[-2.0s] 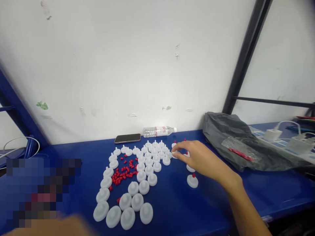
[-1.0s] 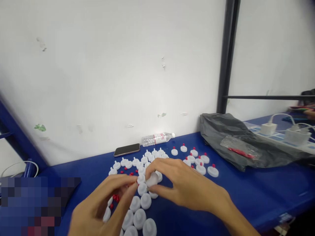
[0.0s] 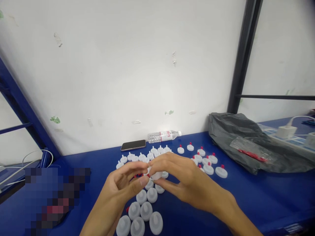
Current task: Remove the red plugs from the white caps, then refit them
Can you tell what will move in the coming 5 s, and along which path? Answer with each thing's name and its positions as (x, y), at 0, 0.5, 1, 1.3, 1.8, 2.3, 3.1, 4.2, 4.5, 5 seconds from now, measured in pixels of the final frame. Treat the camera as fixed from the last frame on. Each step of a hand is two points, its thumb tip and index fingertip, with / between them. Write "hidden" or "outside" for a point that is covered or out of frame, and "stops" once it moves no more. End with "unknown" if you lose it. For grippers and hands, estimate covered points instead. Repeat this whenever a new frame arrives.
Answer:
white plastic cap: (157, 175) (153, 185) (172, 165) (206, 168) (211, 179) stops
white plastic cap: (173, 166) (173, 166) (173, 166) (173, 166) (173, 166) (173, 166) (174, 167) (157, 176) (154, 176) (163, 168)
small red plug: (148, 175) (146, 186) (176, 159) (205, 159) (212, 174) stops
small red plug: hidden hidden hidden hidden hidden hidden (136, 173) (150, 175) (151, 178) (165, 166)
left hand: (147, 174)/(147, 163) (147, 183)/(154, 163) (146, 168)/(140, 155) (132, 161)/(107, 147) (132, 175)/(135, 173) (125, 206)/(131, 205) (134, 178)/(139, 176) (149, 176)/(153, 174) (151, 176)/(152, 164) (159, 197)/(159, 175)
right hand: (156, 183)/(147, 178) (150, 190)/(142, 185) (170, 163)/(172, 163) (203, 164)/(206, 167) (203, 164)/(204, 163) (178, 172)/(171, 161) (174, 168)/(169, 165) (159, 184)/(144, 167) (158, 183)/(140, 166) (148, 193)/(136, 189)

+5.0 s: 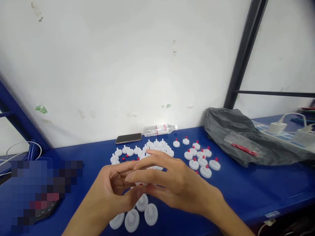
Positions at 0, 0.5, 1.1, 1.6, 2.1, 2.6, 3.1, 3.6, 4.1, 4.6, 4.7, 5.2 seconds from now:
white plastic cap: (158, 161) (167, 153) (212, 156) stops
white plastic cap: (155, 179) (155, 179) (155, 179) (155, 179) (158, 182) (158, 183) (149, 173) (145, 167) (138, 172) (135, 173) (135, 174) (136, 180)
small red plug: (160, 159) (173, 149) (197, 151) (214, 153) stops
small red plug: hidden hidden hidden hidden hidden hidden (145, 165) (136, 164) hidden hidden hidden hidden
left hand: (154, 190)/(154, 168) (146, 169)/(148, 164) (125, 175)/(132, 177) (128, 179)/(131, 183) (134, 171)/(136, 174) (139, 171)/(144, 171) (144, 169)/(145, 169) (135, 163)/(134, 165) (137, 178)/(142, 164) (145, 181)/(137, 170) (147, 181)/(136, 172) (149, 188)/(133, 179)
right hand: (142, 187)/(129, 183) (170, 152)/(172, 152) (211, 154)/(213, 155) (161, 175)/(155, 167) (158, 188)/(157, 178) (158, 187)/(157, 180) (150, 177)/(149, 174) (144, 175)/(137, 158) (146, 175)/(134, 174) (147, 174)/(130, 172) (145, 177)/(130, 173) (142, 182)/(134, 175)

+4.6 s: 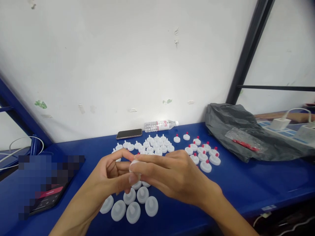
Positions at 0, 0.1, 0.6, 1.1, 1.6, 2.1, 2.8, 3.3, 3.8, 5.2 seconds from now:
white plastic cap: (135, 167) (135, 169) (136, 174) (159, 151) (208, 142) (208, 143) stops
white plastic cap: (170, 148) (170, 148) (170, 148) (170, 148) (170, 148) (170, 148) (170, 148) (170, 148) (172, 156) (157, 166)
small red plug: hidden hidden hidden (161, 150) hidden hidden (209, 141) stops
small red plug: hidden hidden hidden hidden hidden hidden hidden hidden (130, 173) (150, 168)
left hand: (146, 175)/(138, 165) (147, 176)/(136, 166) (149, 181)/(133, 173) (145, 166)/(143, 169) (124, 166)/(127, 170) (126, 170)/(128, 174) (128, 171)/(130, 177) (128, 171)/(131, 173) (128, 173)/(130, 178) (147, 167)/(153, 170)
right hand: (147, 169)/(131, 166) (146, 171)/(130, 167) (143, 176)/(135, 169) (156, 158)/(155, 157) (214, 139)/(212, 140) unknown

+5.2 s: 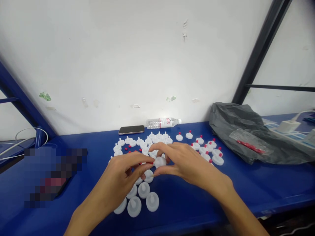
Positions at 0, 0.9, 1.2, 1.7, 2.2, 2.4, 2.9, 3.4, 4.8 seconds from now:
white plastic cap: (160, 162) (144, 170) (146, 164) (183, 155) (183, 157) (183, 157) (183, 157) hidden hidden
white plastic cap: (153, 201) (153, 201) (153, 201) (153, 201) (153, 201) (153, 201) (161, 195) (163, 167) (155, 160)
small red plug: (153, 163) (147, 176) (167, 161) (185, 148) (184, 150) (184, 151) (184, 153) hidden hidden
small red plug: hidden hidden hidden hidden hidden hidden hidden (136, 156) (147, 164)
left hand: (150, 163)/(155, 166) (155, 181)/(160, 159) (157, 168)/(155, 148) (129, 161)/(136, 161) (125, 158)/(131, 161) (125, 158)/(131, 161) (126, 166)/(130, 170) (131, 159)/(136, 159) (146, 165)/(148, 167)
right hand: (153, 176)/(150, 153) (148, 174)/(145, 177) (151, 170)/(148, 171) (179, 150)/(179, 154) (179, 151)/(177, 146) (161, 183)/(155, 175) (164, 197)/(162, 198) (162, 165)/(164, 167) (156, 164)/(148, 157)

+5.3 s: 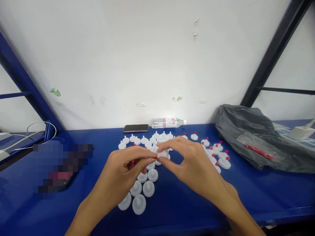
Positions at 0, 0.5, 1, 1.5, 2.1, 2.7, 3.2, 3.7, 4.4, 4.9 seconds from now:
white plastic cap: (162, 154) (150, 169) (163, 155) (182, 158) hidden hidden hidden hidden hidden hidden
white plastic cap: (139, 205) (139, 205) (139, 205) (139, 204) (157, 170) (161, 159) (160, 160) (161, 160) (160, 157) (159, 157)
small red plug: (156, 158) (153, 175) (163, 156) (183, 152) hidden hidden hidden hidden hidden hidden
left hand: (153, 157)/(157, 162) (159, 182)/(164, 174) (153, 155)/(155, 159) (135, 203)/(140, 206) (151, 169)/(152, 171) (130, 163)/(132, 167) (128, 165)/(131, 167) (131, 161)/(132, 167) (146, 157)/(150, 159) (149, 162)/(150, 162)
right hand: (161, 156)/(157, 152) (156, 172)/(154, 176) (160, 161)/(160, 158) (186, 155)/(180, 152) (155, 181)/(147, 168) (164, 164)/(155, 155) (163, 165)/(154, 155) (162, 165)/(153, 157) (160, 162)/(151, 153) (163, 161)/(149, 146)

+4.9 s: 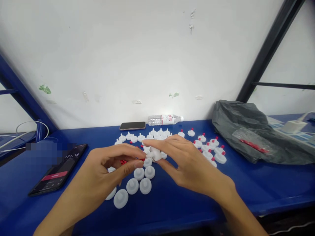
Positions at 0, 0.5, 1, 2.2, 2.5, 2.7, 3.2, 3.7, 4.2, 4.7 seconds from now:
white plastic cap: (155, 154) (155, 156) (154, 162) (170, 163) (180, 162) hidden hidden hidden hidden hidden
white plastic cap: (121, 199) (121, 199) (121, 199) (121, 199) (121, 198) (123, 204) (155, 161) stops
small red plug: (144, 159) (147, 159) (149, 167) (169, 156) (181, 156) hidden hidden hidden hidden hidden
left hand: (144, 160)/(146, 160) (146, 154)/(144, 140) (154, 167)/(160, 154) (136, 168)/(130, 177) (121, 194)/(120, 198) (119, 193)/(115, 203) (144, 157)/(143, 161) (120, 163)/(121, 169) (124, 165)/(129, 163) (130, 156)/(131, 159)
right hand: (159, 159)/(144, 144) (155, 160)/(144, 151) (153, 161)/(143, 156) (163, 160)/(167, 162) (179, 160)/(174, 159) (168, 150)/(169, 153) (149, 170)/(148, 156) (150, 168)/(151, 154) (149, 169)/(152, 156) (149, 170)/(151, 156)

